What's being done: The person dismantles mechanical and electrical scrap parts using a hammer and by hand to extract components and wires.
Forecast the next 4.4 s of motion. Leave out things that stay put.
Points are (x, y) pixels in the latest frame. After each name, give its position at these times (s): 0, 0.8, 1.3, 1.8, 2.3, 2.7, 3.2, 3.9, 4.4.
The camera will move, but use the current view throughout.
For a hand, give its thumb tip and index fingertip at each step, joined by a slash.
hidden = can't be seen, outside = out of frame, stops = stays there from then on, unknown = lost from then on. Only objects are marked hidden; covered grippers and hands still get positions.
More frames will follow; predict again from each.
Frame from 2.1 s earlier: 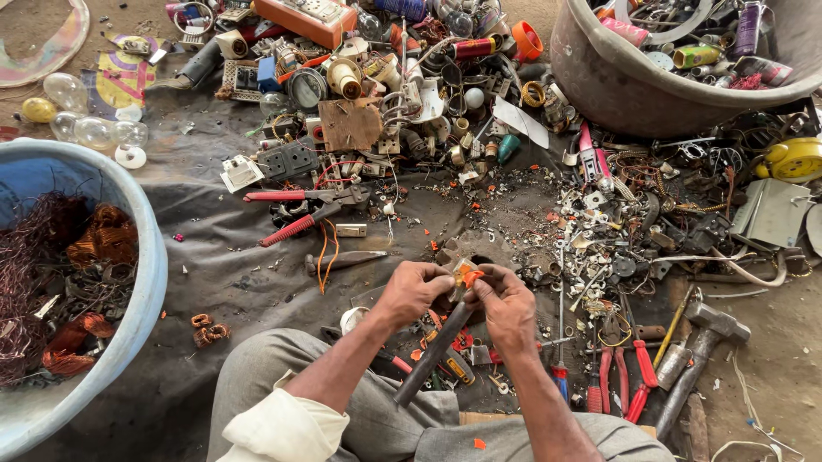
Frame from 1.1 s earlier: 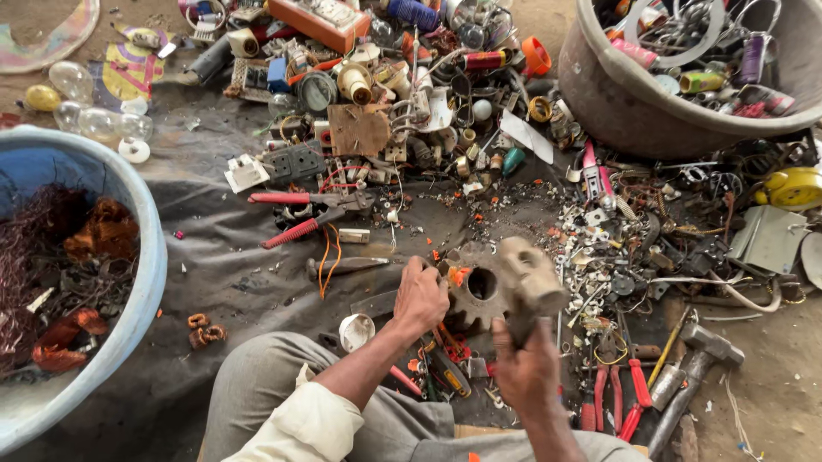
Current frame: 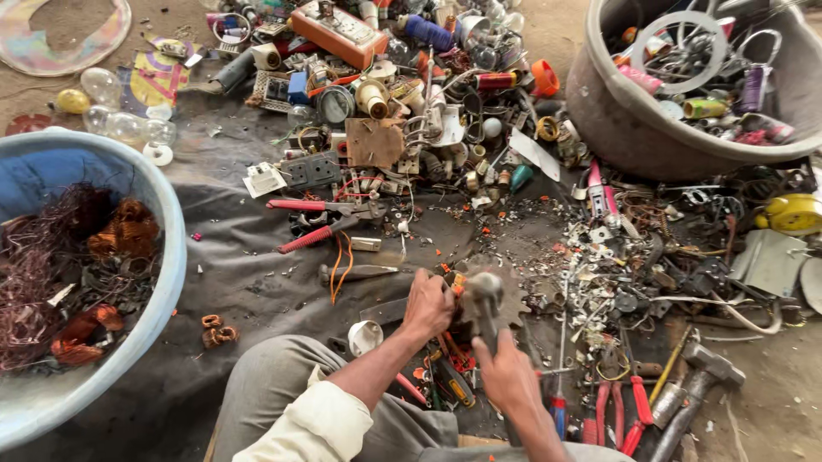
small steel hammer with dark handle: (487, 314) (577, 341) (513, 323) (524, 336) stops
small orange plastic part with metal insert: (456, 284) (460, 283) (468, 281) (488, 320) hidden hidden hidden hidden hidden
left hand: (449, 289)/(442, 294) (453, 289)/(446, 293) (463, 281)/(457, 278) (476, 312)/(473, 307) (468, 286)/(472, 270) (424, 253)/(425, 251) (396, 332)/(397, 322) (429, 308)/(428, 302) (376, 270)/(374, 261)
right hand: (482, 342)/(500, 349) (531, 336)/(524, 342) (496, 330)/(502, 343) (496, 320)/(491, 312) (557, 300)/(546, 301) (490, 322)/(491, 311) (474, 327)/(477, 311) (484, 316)/(489, 301) (481, 309)/(488, 302)

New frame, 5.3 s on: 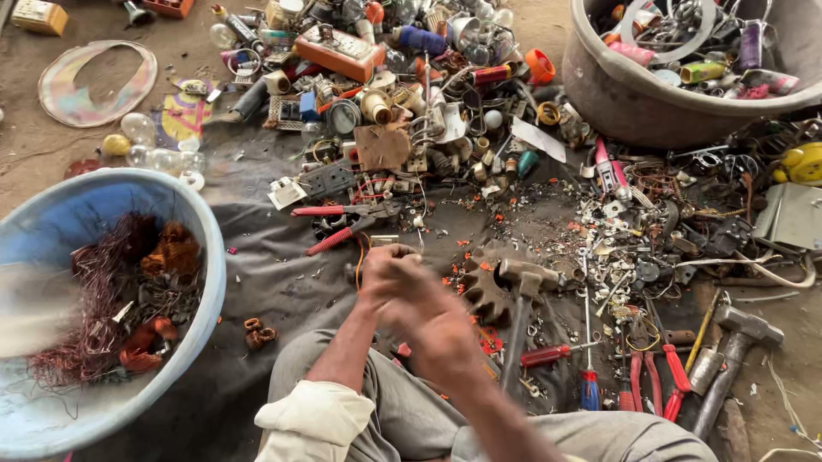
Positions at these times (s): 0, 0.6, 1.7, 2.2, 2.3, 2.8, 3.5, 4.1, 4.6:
small steel hammer with dark handle: (521, 314) (511, 309) (545, 276) (504, 282) (518, 277) (506, 282) (498, 283) stops
left hand: (415, 257)/(413, 253) (471, 279)/(474, 273) (404, 216)/(406, 218) (443, 238)/(444, 235) (460, 259)/(461, 253) (460, 275)/(459, 272) (455, 271)/(456, 269) (422, 253)/(424, 245) (450, 260)/(455, 259)
right hand: (395, 307)/(394, 271) (493, 323)/(500, 333) (528, 314)/(527, 310) (506, 308)/(508, 328) (522, 304)/(514, 323) (509, 308)/(505, 329) (498, 314)/(503, 336) (493, 316)/(504, 335) (502, 316)/(501, 336)

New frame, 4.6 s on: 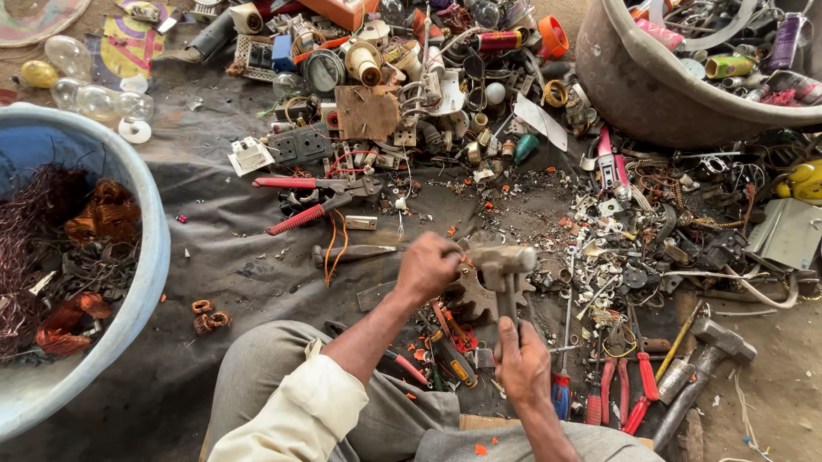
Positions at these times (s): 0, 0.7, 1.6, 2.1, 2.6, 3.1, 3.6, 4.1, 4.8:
white switch piece with red wires: (347, 160) (347, 160) (347, 160) (347, 160) (347, 160) (347, 160) (374, 148) (383, 191) (345, 42)
left hand: (453, 255)/(457, 252) (464, 264)/(464, 262) (487, 299)/(490, 307) (447, 246)/(450, 253) (76, 235)/(62, 239) (342, 191)/(327, 198) (351, 155)/(350, 144) (353, 177)/(350, 174) (331, 94)/(332, 96)
right hand: (505, 321)/(500, 340) (500, 313)/(501, 339) (494, 303)/(493, 300) (476, 311)/(478, 308) (466, 317)/(469, 304) (458, 321)/(464, 306) (451, 322)/(456, 304) (453, 329)/(458, 309) (450, 334)/(455, 313)

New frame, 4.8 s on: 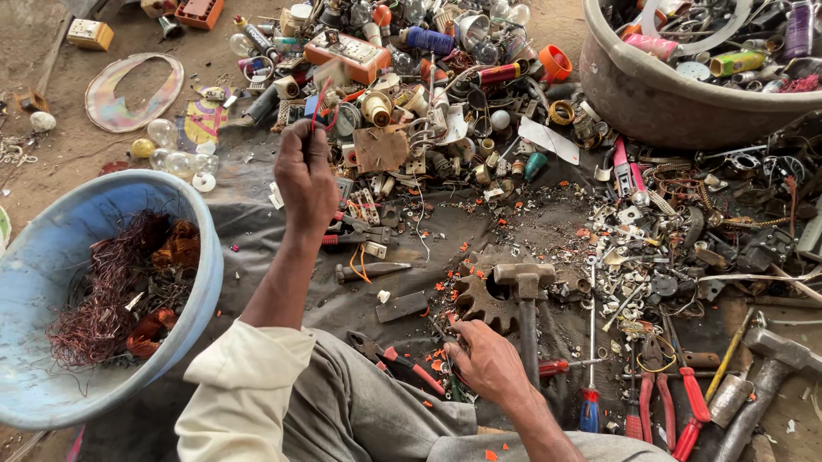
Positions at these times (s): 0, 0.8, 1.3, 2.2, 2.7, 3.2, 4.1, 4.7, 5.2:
small steel hammer with dark handle: (527, 314) (529, 310) (524, 314) (501, 309) (511, 300) (513, 299) (520, 298) (505, 298) (526, 291)
white switch piece with red wires: (326, 96) (449, 268) (464, 276) (473, 281) (472, 282) (475, 280) (479, 281) (463, 276) (462, 275)
left hand: (319, 137)/(321, 139) (422, 266)/(429, 275) (448, 293)/(453, 299) (459, 285)/(462, 296) (446, 284)/(449, 297) (439, 274)/(441, 293) (447, 277)/(448, 289) (442, 279)/(443, 294) (436, 277)/(439, 292)
right hand: (447, 346)/(456, 327) (521, 313)/(558, 294) (507, 327)/(516, 330) (497, 336)/(519, 308) (502, 332)/(527, 304) (506, 331)/(528, 301) (512, 333)/(537, 305) (507, 326)/(529, 295) (518, 319)/(545, 292)

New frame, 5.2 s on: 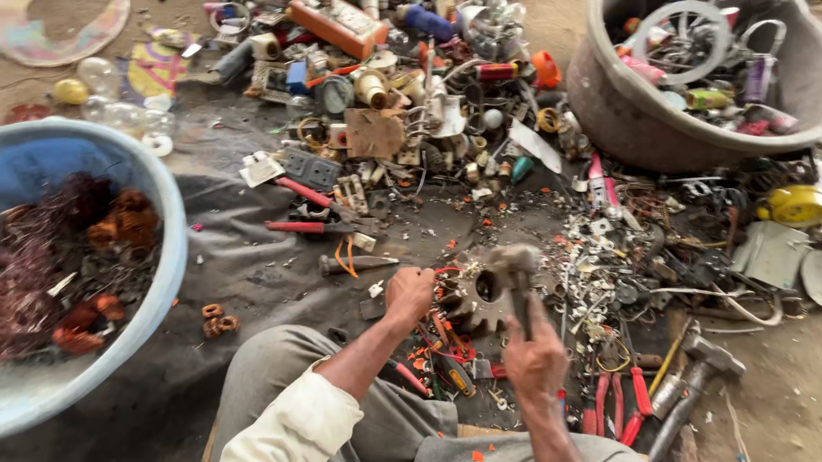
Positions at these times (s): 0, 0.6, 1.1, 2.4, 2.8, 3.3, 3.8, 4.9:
small steel hammer with dark handle: (518, 290) (522, 292) (505, 293) (513, 285) (502, 290) (497, 291) (512, 291) (498, 292)
white switch piece with red wires: (451, 271) (453, 269) (453, 271) (453, 272) (445, 273) (448, 273) (436, 281) (460, 271)
left hand: (424, 271)/(423, 286) (427, 271)/(425, 285) (427, 276)/(426, 292) (435, 274)/(429, 285) (439, 270)/(431, 281) (430, 278)/(425, 290) (432, 280)/(426, 294) (446, 281)/(455, 270)
right hand: (510, 317)/(534, 292) (509, 321)/(533, 295) (494, 315)/(515, 289) (510, 323)/(507, 333) (497, 314)/(505, 328) (491, 327)/(502, 331) (507, 317)/(505, 336) (496, 318)/(501, 338)

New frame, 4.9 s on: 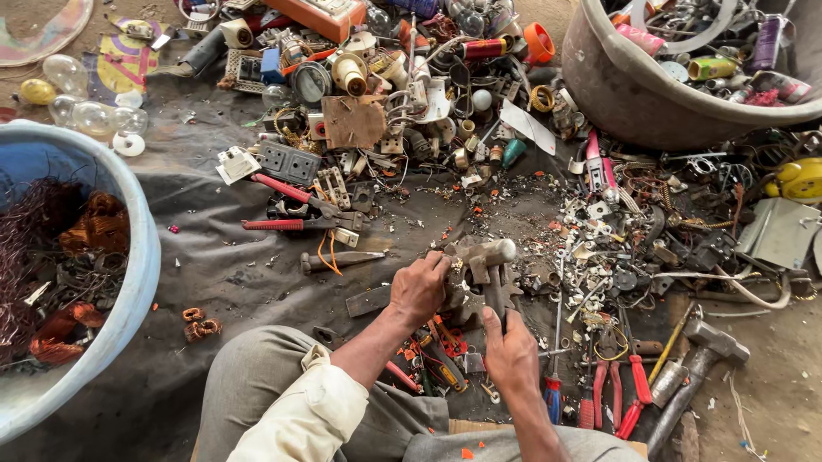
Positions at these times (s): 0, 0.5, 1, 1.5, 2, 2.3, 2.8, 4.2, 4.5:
small steel hammer with dark handle: (492, 282) (493, 280) (484, 280) (489, 283) (499, 277) (511, 274) (512, 277) (489, 283) (484, 284)
left hand: (439, 272)/(447, 260) (445, 271)/(442, 265) (450, 272)/(447, 270) (452, 267)/(444, 271) (453, 276)/(454, 252) (459, 270)/(463, 265) (455, 268)/(458, 260) (447, 275)/(445, 273) (440, 268)/(440, 270)
right hand: (489, 309)/(495, 329) (486, 312)/(493, 323) (480, 315)/(493, 317) (487, 319)/(493, 325) (496, 311)/(492, 323) (506, 307)/(498, 321) (509, 307)/(498, 321) (486, 318)/(489, 321) (484, 319)/(490, 325)

